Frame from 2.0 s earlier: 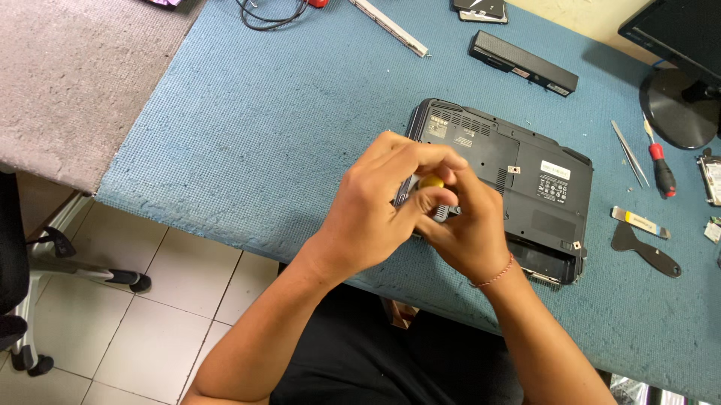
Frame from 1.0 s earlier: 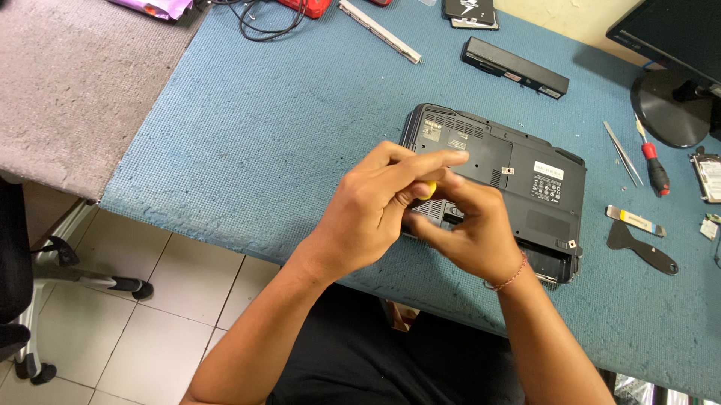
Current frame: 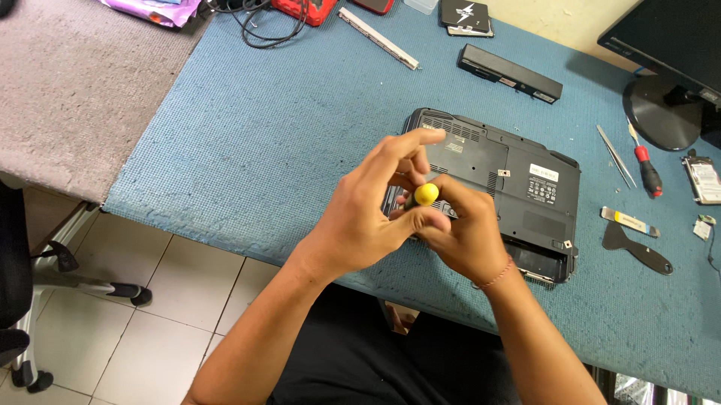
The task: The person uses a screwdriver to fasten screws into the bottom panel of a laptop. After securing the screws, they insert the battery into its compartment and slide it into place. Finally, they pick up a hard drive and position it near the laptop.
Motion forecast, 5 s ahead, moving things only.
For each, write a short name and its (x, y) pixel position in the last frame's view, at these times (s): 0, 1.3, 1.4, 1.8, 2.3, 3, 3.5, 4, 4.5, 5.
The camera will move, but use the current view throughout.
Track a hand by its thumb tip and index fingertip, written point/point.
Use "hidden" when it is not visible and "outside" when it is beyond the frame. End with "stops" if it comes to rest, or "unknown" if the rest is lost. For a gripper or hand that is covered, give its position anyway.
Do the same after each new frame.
yellow and black screwdriver: (425, 196) (494, 184) (498, 180) (507, 183) (516, 183) (473, 112) (466, 113) (459, 115) (461, 107) (463, 102)
left hand: (452, 218)/(439, 138) (405, 215)/(415, 201) (413, 216)/(415, 203) (415, 202)/(417, 195) (425, 188)/(427, 181) (428, 123)/(430, 104) (428, 127)/(429, 106) (433, 106)/(433, 86) (484, 107)/(480, 87) (477, 98)/(485, 71)
right hand: (401, 213)/(411, 205) (478, 192)/(482, 171) (481, 189)/(486, 168) (493, 190)/(498, 173) (499, 189)/(507, 175) (456, 120)/(469, 103) (448, 123)/(460, 102) (442, 123)/(452, 107) (433, 135)/(446, 110) (430, 131)/(453, 109)

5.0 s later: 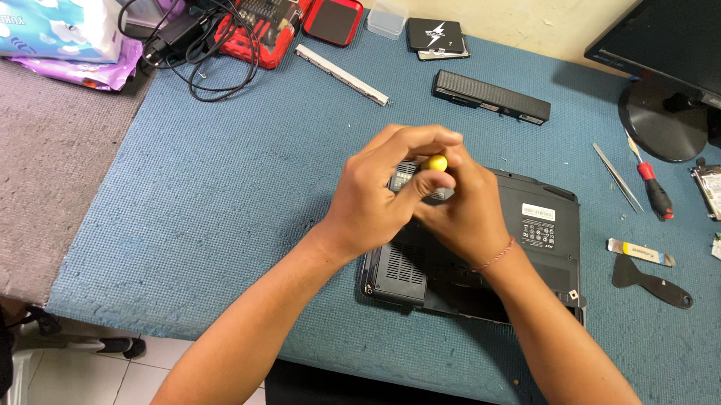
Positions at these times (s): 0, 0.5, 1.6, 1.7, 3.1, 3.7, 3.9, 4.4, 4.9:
yellow and black screwdriver: (435, 165) (427, 162) (425, 180) (422, 169) (441, 170) (502, 211) (530, 208) (541, 220) (537, 213)
left hand: (448, 170)/(454, 141) (430, 156)/(459, 136) (471, 194)/(441, 115) (459, 179)/(438, 116) (418, 192)/(420, 178) (443, 201)/(442, 203) (443, 196)/(438, 196) (445, 198)/(436, 197) (446, 201)/(439, 201)
right hand: (404, 190)/(426, 166) (413, 191)/(416, 167) (415, 186)/(436, 185) (411, 190)/(432, 178) (414, 184)/(441, 175) (472, 209)/(500, 207) (513, 205)/(535, 198) (529, 218)/(550, 209) (523, 214)/(540, 205)

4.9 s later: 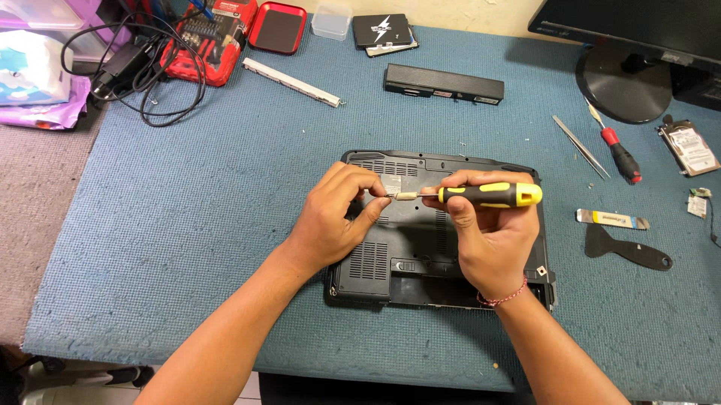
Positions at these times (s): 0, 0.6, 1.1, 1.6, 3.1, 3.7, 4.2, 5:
yellow and black screwdriver: (473, 195) (470, 178) (449, 180) (457, 169) (452, 185) (473, 172) (388, 187) (347, 196)
left hand: (388, 195)/(383, 195) (381, 200)/(386, 195) (380, 196)/(389, 187) (464, 171)/(470, 166) (480, 201)/(469, 129) (345, 148)/(358, 129) (341, 190)/(343, 163) (339, 164)/(337, 143)
right hand: (457, 197)/(477, 186) (448, 186)/(465, 163) (428, 189)/(444, 165) (434, 193)/(450, 169) (441, 200)/(456, 197) (450, 187)/(452, 167) (368, 206)/(370, 184) (334, 215)/(342, 203)

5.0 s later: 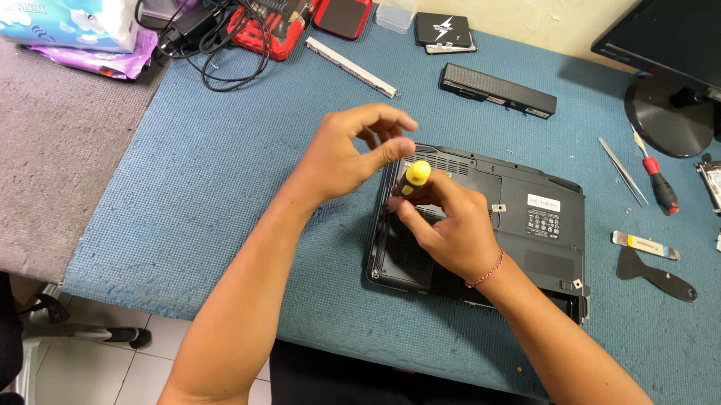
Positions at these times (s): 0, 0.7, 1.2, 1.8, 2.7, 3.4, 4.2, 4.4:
yellow and black screwdriver: (411, 181) (433, 165) (539, 159) (536, 195) (527, 215) (557, 202) (552, 184) (515, 192)
left hand: (416, 148)/(414, 128) (412, 146)/(436, 111) (431, 195)/(439, 186) (464, 198)/(458, 179) (446, 169)/(448, 179) (453, 171)/(455, 181) (466, 186)/(459, 164) (409, 198)/(427, 145)
right hand: (394, 199)/(405, 188) (413, 189)/(412, 168) (518, 170)/(518, 151) (509, 200)/(523, 194) (492, 199)/(501, 202) (530, 201)/(544, 194) (530, 185)/(537, 176) (489, 205)/(498, 181)

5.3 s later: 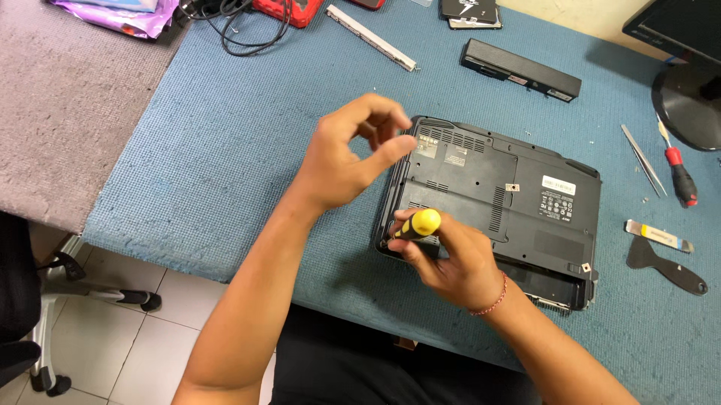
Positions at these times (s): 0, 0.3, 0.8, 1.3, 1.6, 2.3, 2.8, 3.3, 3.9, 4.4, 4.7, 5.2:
yellow and black screwdriver: (416, 226) (414, 223) (407, 232) (407, 229) (417, 231) (418, 241) (424, 237) (414, 240) (422, 230) (518, 227) (591, 244) (695, 273)
left hand: (415, 141)/(410, 124) (422, 242)/(411, 210) (390, 225)/(429, 231) (386, 226)/(438, 215) (410, 221)/(431, 190) (450, 270)/(445, 192) (428, 235)/(447, 193) (406, 229)/(444, 186) (397, 225)/(418, 176) (413, 256)/(421, 238) (467, 253)/(470, 248) (561, 245)/(560, 243)
right hand: (396, 241)/(399, 216) (401, 247)/(411, 226) (394, 249)/(397, 238) (398, 250)/(400, 232) (388, 251)/(409, 226) (391, 247)/(410, 234) (393, 236)/(413, 229) (397, 256)/(392, 228) (397, 250)/(403, 224) (491, 235)/(504, 215) (566, 245)/(579, 225) (675, 268)/(686, 261)

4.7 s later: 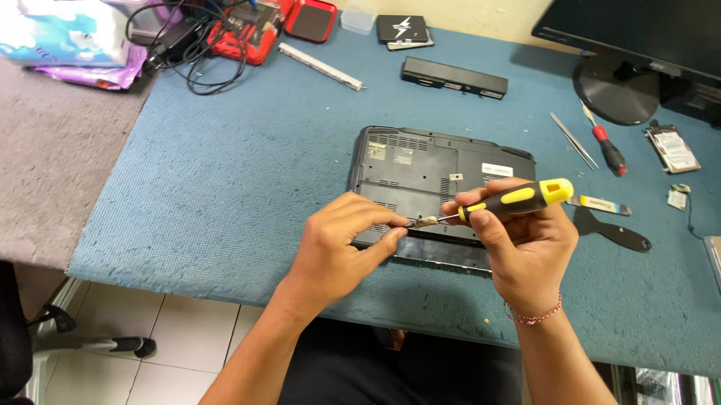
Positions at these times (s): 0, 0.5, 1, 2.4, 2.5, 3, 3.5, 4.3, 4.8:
yellow and black screwdriver: (498, 205) (582, 216) (527, 213) (522, 221) (521, 213) (584, 213) (587, 228) (568, 212) (503, 93)
left hand: (402, 229)/(403, 224) (475, 210)/(474, 208) (458, 235)/(459, 228) (551, 229)/(554, 202) (574, 233)/(564, 195) (498, 242)/(498, 228) (523, 230)/(522, 209) (502, 191)/(499, 187) (392, 97)/(391, 99)
right hand: (479, 209)/(488, 192) (563, 214)/(578, 209) (505, 224)/(527, 200) (481, 233)/(515, 223) (483, 226)/(509, 208) (551, 216)/(584, 203) (561, 227)/(592, 212) (530, 204)/(558, 205) (491, 91)/(509, 84)

